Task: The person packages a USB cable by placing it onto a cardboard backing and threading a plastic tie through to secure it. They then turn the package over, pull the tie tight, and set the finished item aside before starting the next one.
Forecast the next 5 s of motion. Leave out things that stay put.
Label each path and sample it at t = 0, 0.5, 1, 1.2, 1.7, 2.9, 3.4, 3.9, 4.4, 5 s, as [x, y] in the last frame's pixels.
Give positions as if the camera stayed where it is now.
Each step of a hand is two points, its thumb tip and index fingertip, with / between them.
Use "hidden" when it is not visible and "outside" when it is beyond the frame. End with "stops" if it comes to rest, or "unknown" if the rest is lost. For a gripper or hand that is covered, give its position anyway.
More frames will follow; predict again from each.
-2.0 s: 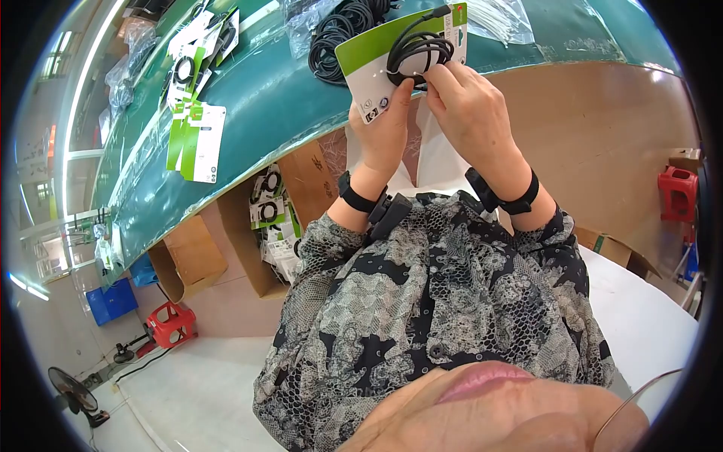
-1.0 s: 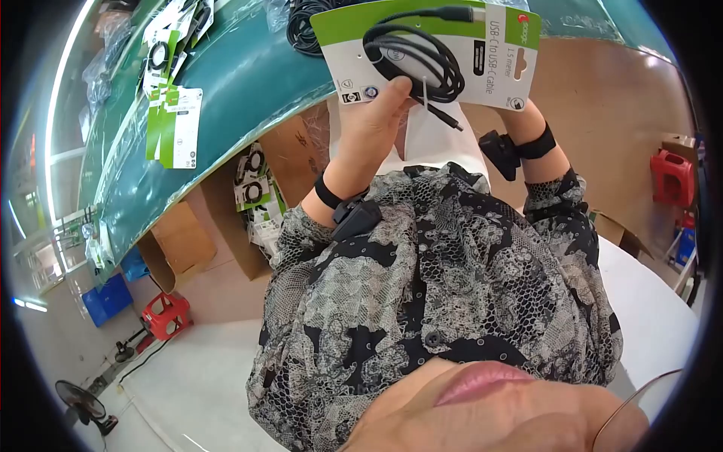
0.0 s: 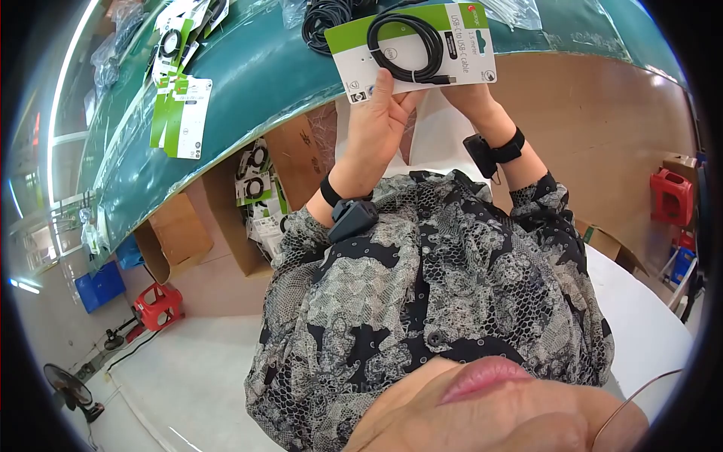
green and white cardboard backing card: [411, 47] [415, 50] [376, 38] [374, 44] [374, 44] [406, 64] [395, 58] [392, 73] [404, 65] [406, 63]
coiled black USB cable: [404, 46] [396, 50] [368, 34] [373, 37] [372, 41] [404, 65] [407, 69] [404, 76] [407, 64] [410, 57]
white plastic zip tie: [412, 76] [407, 77] [381, 57] [389, 62] [385, 65] [432, 67] hidden hidden hidden hidden
left hand: [380, 69]/[391, 51] [364, 65]/[388, 48] [345, 54]/[351, 36] [369, 63]/[366, 43] [386, 74]/[377, 51] [380, 74]/[397, 58] [364, 72]/[401, 59] [382, 95]/[373, 72] [380, 74]/[378, 68] [397, 68]/[392, 65]
right hand: [435, 57]/[431, 43] [415, 65]/[413, 47] [444, 42]/[440, 18] [422, 58]/[404, 40] [414, 66]/[405, 46] [447, 27]/[448, 5] [398, 100]/[410, 84] [402, 105]/[409, 95] [409, 89]/[413, 76] [416, 80]/[416, 67]

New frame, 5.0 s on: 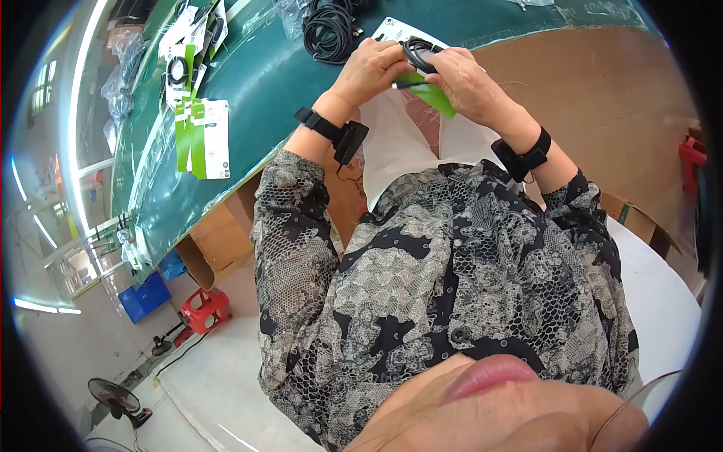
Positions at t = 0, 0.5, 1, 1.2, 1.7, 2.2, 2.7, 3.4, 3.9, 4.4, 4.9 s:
green and white cardboard backing card: [418, 62] [410, 56] [411, 56] [413, 55] [422, 61] [428, 82] [391, 41] [402, 27] outside outside outside
coiled black USB cable: [421, 55] [420, 53] [420, 56] [421, 56] [442, 59] [444, 76] [402, 35] [411, 23] outside outside outside
white plastic zip tie: hidden hidden hidden hidden hidden hidden hidden hidden outside [451, 14] [447, 18]
left hand: [410, 68]/[404, 65] [399, 82]/[393, 74] [395, 84]/[390, 77] [393, 81]/[386, 73] [404, 73]/[424, 77] [428, 102]/[426, 83] [387, 63]/[379, 47] [392, 47]/[383, 33] [376, 18]/[386, 9] [390, 9]/[410, 6] [393, 12]/[411, 11]
right hand: [431, 81]/[428, 67] [428, 75]/[430, 68] [428, 79]/[439, 78] [430, 78]/[440, 77] [460, 85]/[451, 68] [461, 102]/[444, 78] outside outside [510, 0]/outside [471, 22]/[473, 18] [464, 24]/[466, 20]

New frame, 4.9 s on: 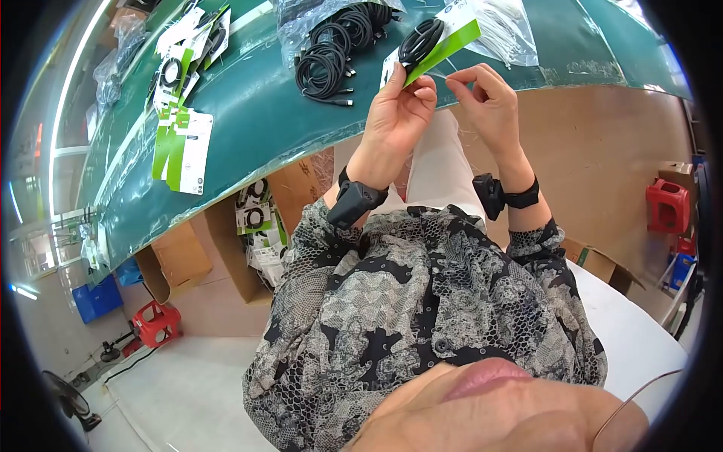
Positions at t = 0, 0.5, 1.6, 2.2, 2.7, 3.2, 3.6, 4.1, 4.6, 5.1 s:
green and white cardboard backing card: [429, 45] [428, 45] [414, 60] [413, 56] [458, 113] [452, 116] [462, 128] [464, 147] [468, 153] [429, 85]
coiled black USB cable: [421, 43] [420, 41] [427, 53] [426, 51] hidden hidden hidden hidden hidden [463, 91]
white plastic zip tie: hidden hidden [454, 43] [452, 39] [456, 49] [462, 65] [469, 84] [480, 103] [494, 113] [476, 69]
white plastic zip tie: [438, 76] [441, 76] [434, 78] [432, 84] [430, 46] [439, 35] [424, 34] [436, 40] [449, 39] [496, 93]
left hand: [391, 62]/[407, 64] [392, 61]/[409, 63] [404, 77]/[408, 66] [406, 79]/[407, 69] [429, 110]/[422, 83] [430, 127]/[434, 98] [434, 135]/[434, 104] [433, 154]/[434, 121] [439, 161]/[442, 125] [423, 125]/[416, 100]
right hand: [452, 83]/[455, 80] [454, 83]/[457, 81] [463, 88]/[459, 79] [439, 91]/[437, 85] [459, 107]/[463, 103] [455, 118]/[457, 118] [469, 128]/[452, 103] [453, 144]/[438, 122] [466, 157]/[459, 140] [481, 156]/[488, 124]

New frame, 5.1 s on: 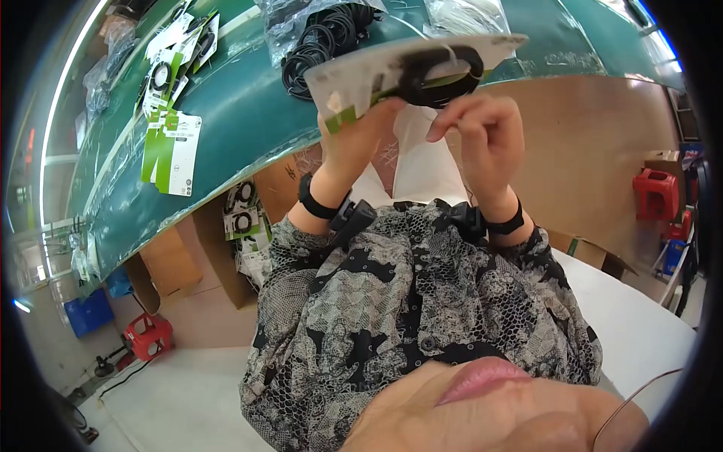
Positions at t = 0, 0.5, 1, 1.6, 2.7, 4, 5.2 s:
green and white cardboard backing card: [409, 70] [394, 64] [389, 71] [436, 115] [449, 88] [481, 115] [505, 94]
coiled black USB cable: [441, 75] [421, 66] [419, 70] hidden [437, 86] [484, 116] [506, 95]
white plastic zip tie: [452, 53] [410, 36] [416, 42] hidden hidden hidden hidden
white plastic zip tie: [472, 75] [456, 67] [445, 71] [389, 52] hidden hidden hidden
left hand: [405, 108]/[397, 84] [389, 96]/[367, 67] [390, 101]/[366, 76] [417, 130]/[411, 105] [411, 113]/[421, 97] [461, 135]/[468, 120] [484, 89]/[487, 73]
right hand: [461, 130]/[465, 101] [445, 91]/[442, 85] [438, 100]/[435, 91] [439, 107]/[441, 93] [455, 108]/[463, 76] [486, 157]/[488, 151] [517, 116]/[529, 68]

